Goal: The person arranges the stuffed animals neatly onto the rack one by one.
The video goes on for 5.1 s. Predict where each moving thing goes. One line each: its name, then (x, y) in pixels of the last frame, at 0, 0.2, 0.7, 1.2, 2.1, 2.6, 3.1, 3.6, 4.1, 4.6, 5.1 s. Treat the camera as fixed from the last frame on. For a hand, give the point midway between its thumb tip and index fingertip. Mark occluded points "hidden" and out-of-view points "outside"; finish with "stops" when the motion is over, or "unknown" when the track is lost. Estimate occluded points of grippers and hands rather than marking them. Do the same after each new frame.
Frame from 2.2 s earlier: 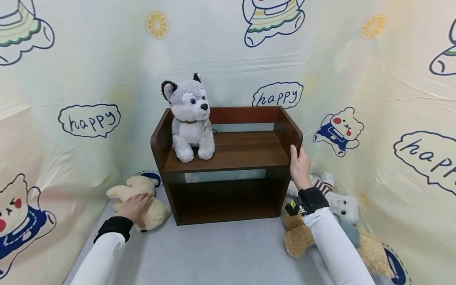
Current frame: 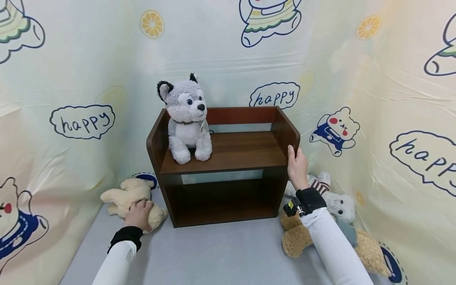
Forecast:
cream plush puppy: (135, 204) (135, 204) (132, 205) (129, 204) (126, 205) (127, 209) (129, 213) (132, 218) (135, 224) (142, 229) (144, 234)
left hand: (144, 217) (143, 217) (140, 211) (133, 203) (116, 197) (115, 199) unknown

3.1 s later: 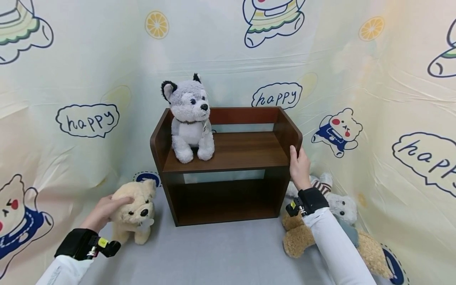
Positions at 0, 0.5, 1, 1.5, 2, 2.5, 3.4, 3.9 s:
cream plush puppy: (133, 211) (135, 216) (138, 222) (145, 227) (146, 231) (151, 235) (174, 230) (187, 226)

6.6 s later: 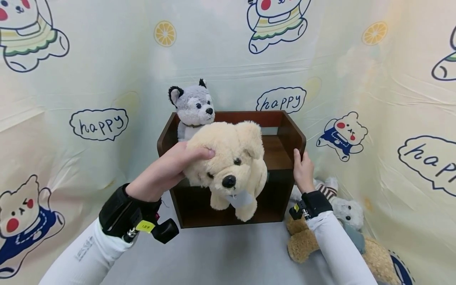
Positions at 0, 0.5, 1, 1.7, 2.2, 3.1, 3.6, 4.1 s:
cream plush puppy: (229, 166) (233, 152) (235, 143) (240, 136) (239, 138) (243, 136) (249, 133) (252, 131)
left hand: (210, 153) (217, 136) (220, 125) (228, 114) (229, 113) (236, 122) (239, 126) (241, 132)

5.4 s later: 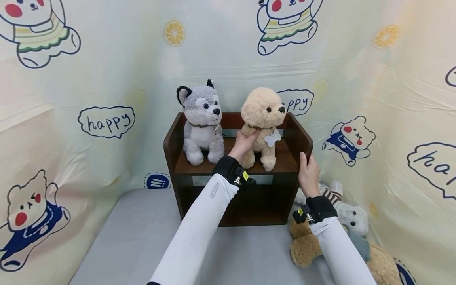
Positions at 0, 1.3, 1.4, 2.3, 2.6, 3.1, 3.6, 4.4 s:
left hand: (244, 130) (240, 137) (239, 140) (243, 163) (244, 175) (240, 190) (230, 203) (209, 215)

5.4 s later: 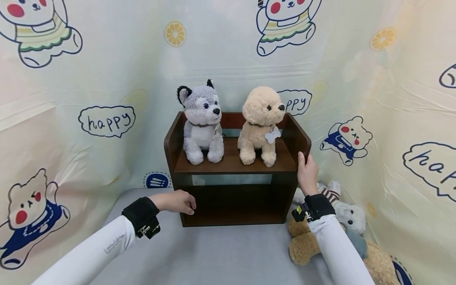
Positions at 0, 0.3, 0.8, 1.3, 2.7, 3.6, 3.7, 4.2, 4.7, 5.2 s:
left hand: (187, 214) (182, 212) (173, 205) (165, 198) (163, 172) (169, 165) stops

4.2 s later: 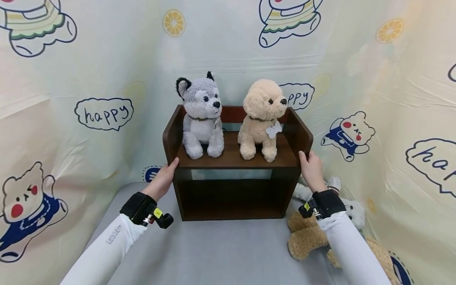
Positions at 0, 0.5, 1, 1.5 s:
right hand: (296, 155) (295, 156) (296, 158) (297, 166)

